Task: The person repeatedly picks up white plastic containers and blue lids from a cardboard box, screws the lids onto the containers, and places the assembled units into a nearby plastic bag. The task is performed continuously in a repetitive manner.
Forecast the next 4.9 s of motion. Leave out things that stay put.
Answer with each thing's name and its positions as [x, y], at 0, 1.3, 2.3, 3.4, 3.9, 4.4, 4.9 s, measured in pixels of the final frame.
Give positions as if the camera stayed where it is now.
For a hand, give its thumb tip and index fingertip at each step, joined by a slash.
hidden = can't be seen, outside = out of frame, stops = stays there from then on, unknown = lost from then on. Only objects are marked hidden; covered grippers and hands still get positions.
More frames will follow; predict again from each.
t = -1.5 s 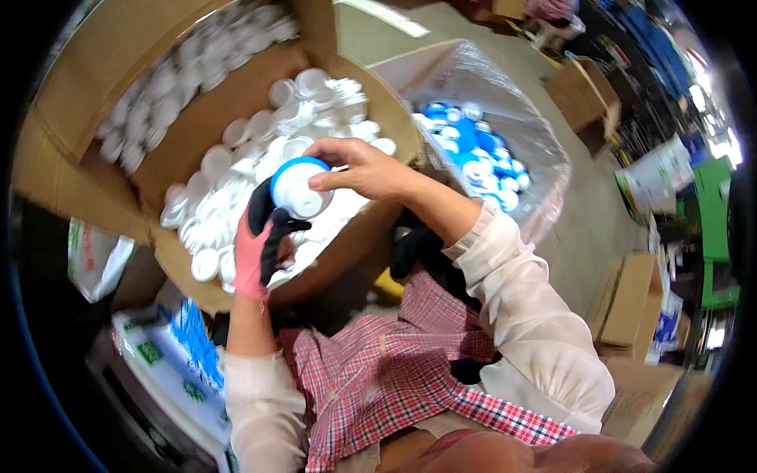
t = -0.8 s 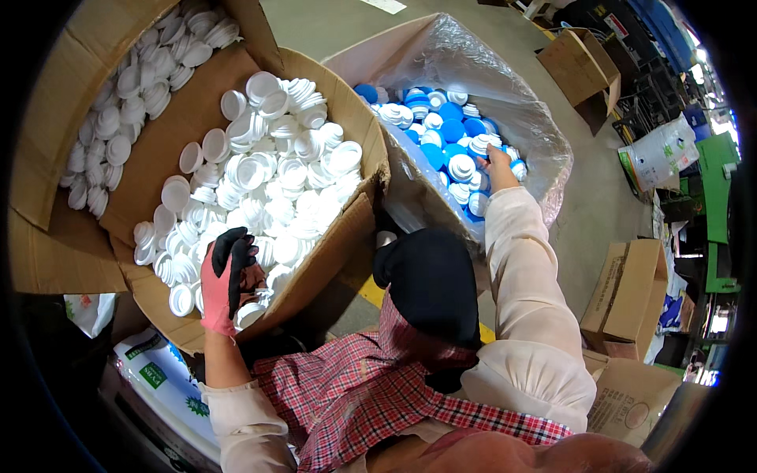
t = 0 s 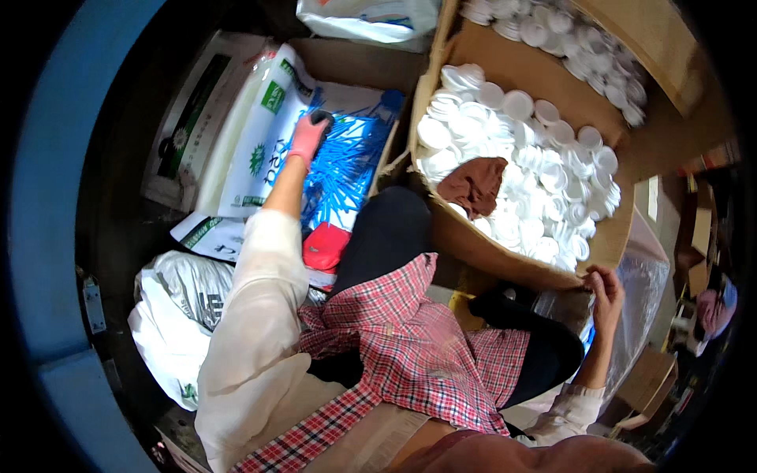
brown cloth: [473, 186] [473, 186] [509, 175] [593, 230] [580, 242] [556, 225] [533, 218]
blue plastic lid: hidden hidden [487, 181] [487, 181] [527, 189] [575, 196] [528, 123]
blue plastic lid: hidden hidden [483, 111] [481, 118] [485, 87] stops
left hand: [331, 120]/[332, 120] [405, 108]/[392, 89] [489, 78]/[501, 100] [510, 163]/[520, 141] [512, 188]/[513, 172] [555, 144]/[576, 192] [499, 80]/[519, 91]
right hand: [594, 277]/[592, 271] [510, 234]/[506, 242] [524, 179]/[530, 159] [602, 235]/[605, 217] [581, 230]/[590, 215] [541, 227]/[557, 213] [531, 196]/[547, 175]

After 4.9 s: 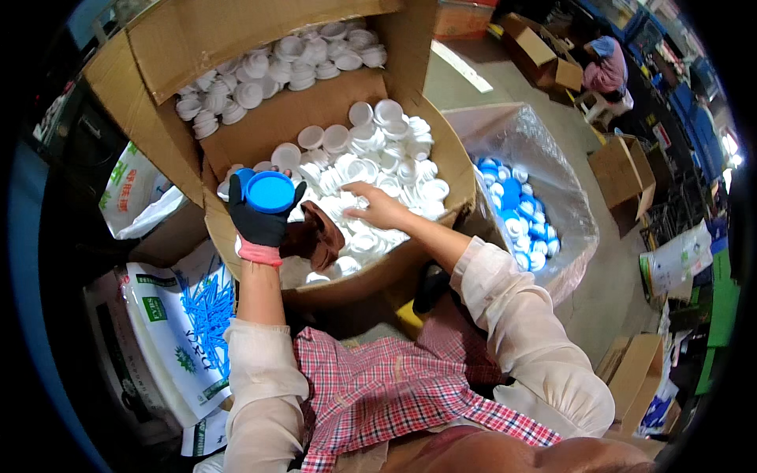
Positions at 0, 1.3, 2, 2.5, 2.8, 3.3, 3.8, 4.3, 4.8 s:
blue plastic lid: [270, 192] [316, 184] [319, 183] [318, 183] [339, 202] [334, 205] [346, 178] [370, 174] [478, 151]
white plastic container: [354, 202] [350, 234] [390, 170] [400, 162] [360, 199] [355, 203] [357, 194] [369, 192] [467, 163]
left hand: [234, 182]/[253, 171] [281, 175]/[320, 153] [276, 165]/[317, 149] [285, 162]/[331, 149] [372, 227]/[365, 181] [371, 227]/[358, 177] [352, 198]/[353, 169] [358, 195]/[356, 177] [339, 189]/[341, 179]
right hand: [347, 215]/[345, 187] [372, 252]/[350, 210] [411, 170]/[396, 145] [404, 193]/[406, 136] [373, 222]/[361, 183] [370, 225]/[355, 188] [380, 187]/[372, 168] [383, 190]/[378, 170] [478, 164]/[480, 156]

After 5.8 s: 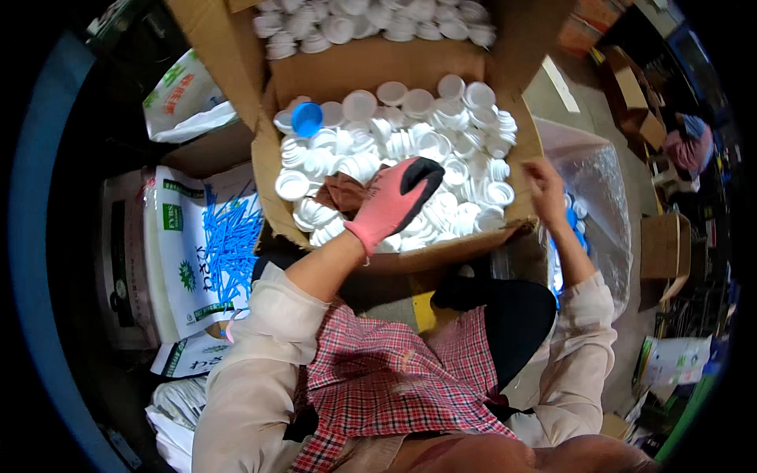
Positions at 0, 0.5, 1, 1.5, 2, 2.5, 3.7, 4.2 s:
blue plastic lid: [306, 119] [302, 119] [284, 116] [317, 119] [376, 148] [412, 169] [432, 148] [459, 166]
white plastic container: hidden hidden hidden [421, 136] [471, 164] [435, 180] [421, 168] [454, 181]
left hand: [430, 185]/[428, 172] [319, 123]/[297, 99] [260, 109]/[280, 97] [290, 117]/[327, 95] [382, 159]/[405, 128] [433, 203]/[435, 153] [389, 168]/[393, 152] [445, 176]/[446, 166]
right hand: [528, 180]/[526, 168] [313, 115]/[303, 101] [330, 177]/[319, 164] [445, 148]/[426, 108] [498, 176]/[489, 131] [433, 212]/[449, 168] [430, 192]/[447, 142] [478, 178]/[468, 175]

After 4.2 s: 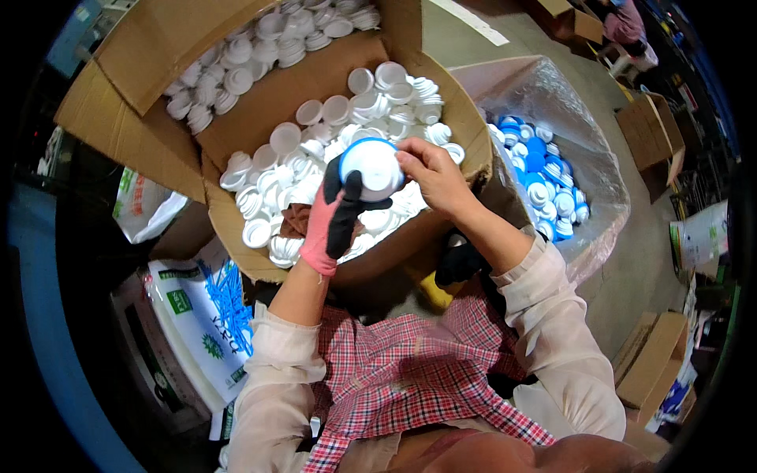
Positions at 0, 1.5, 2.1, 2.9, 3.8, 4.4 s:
blue plastic lid: [365, 156] [564, 223] hidden hidden hidden hidden
white plastic container: [374, 170] [558, 223] hidden hidden hidden hidden
left hand: [354, 171]/[363, 160] [358, 188]/[359, 184] [354, 203]/[350, 186] [383, 249]/[374, 234] [240, 237]/[232, 232] [229, 246]/[222, 240]
right hand: [396, 156]/[389, 157] [553, 225]/[565, 212] [491, 206]/[487, 195] [447, 202]/[445, 195] [354, 242]/[352, 232] [368, 239]/[371, 239]

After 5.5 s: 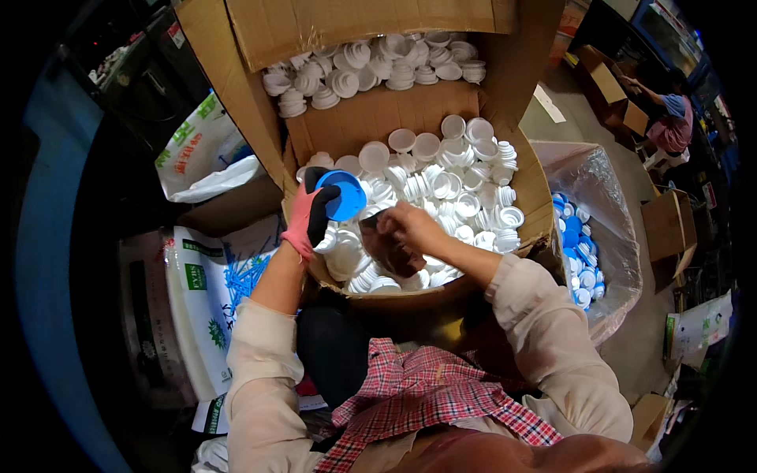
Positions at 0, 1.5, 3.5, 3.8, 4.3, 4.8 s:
brown cloth: [392, 246] [457, 226] [427, 261] stops
blue plastic lid: [339, 195] hidden [401, 182] [441, 193] [442, 206] [430, 189]
white plastic container: hidden hidden [497, 182] [484, 200] [468, 239] [504, 214]
left hand: [336, 193]/[336, 170] [362, 214]/[339, 194] [355, 159]/[413, 150] [414, 171]/[448, 164] [416, 167]/[443, 183] [410, 172]/[443, 163]
right hand: [400, 232]/[389, 221] [458, 204]/[456, 195] [494, 211]/[498, 205] [492, 222]/[494, 201] [481, 250]/[465, 229] [506, 244]/[504, 190]

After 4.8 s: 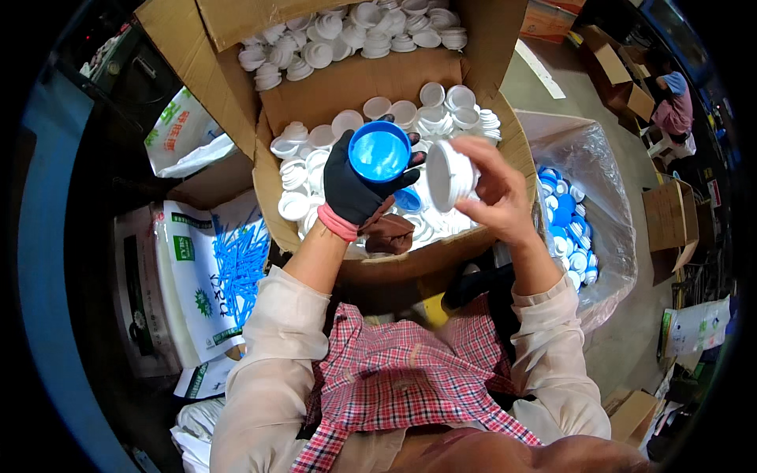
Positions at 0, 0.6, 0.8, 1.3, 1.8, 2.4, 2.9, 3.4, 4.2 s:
blue plastic lid: [380, 151] [396, 166] [394, 165] [398, 151] [433, 159] [598, 273] [588, 277] hidden hidden
blue plastic lid: [407, 200] [407, 200] [407, 200] [407, 200] [407, 200] [407, 200] [407, 200] [407, 200] [378, 151]
white plastic container: [451, 175] [419, 170] [414, 169] [413, 166] [430, 178] [591, 277] [581, 287] hidden hidden
left hand: [356, 134]/[396, 125] [425, 193]/[415, 146] [422, 192]/[412, 144] [411, 179]/[409, 140] [419, 183]/[415, 150] [413, 178]/[411, 174] [392, 177]/[389, 172] [372, 175]/[367, 161] [342, 133]/[359, 136]
right hand: [453, 208]/[452, 149] [421, 201]/[426, 149] [418, 200]/[423, 150] [426, 189]/[434, 138] [440, 201]/[451, 156] [588, 274]/[604, 274] [588, 278]/[592, 278] [604, 255]/[607, 256] [388, 166]/[394, 157]

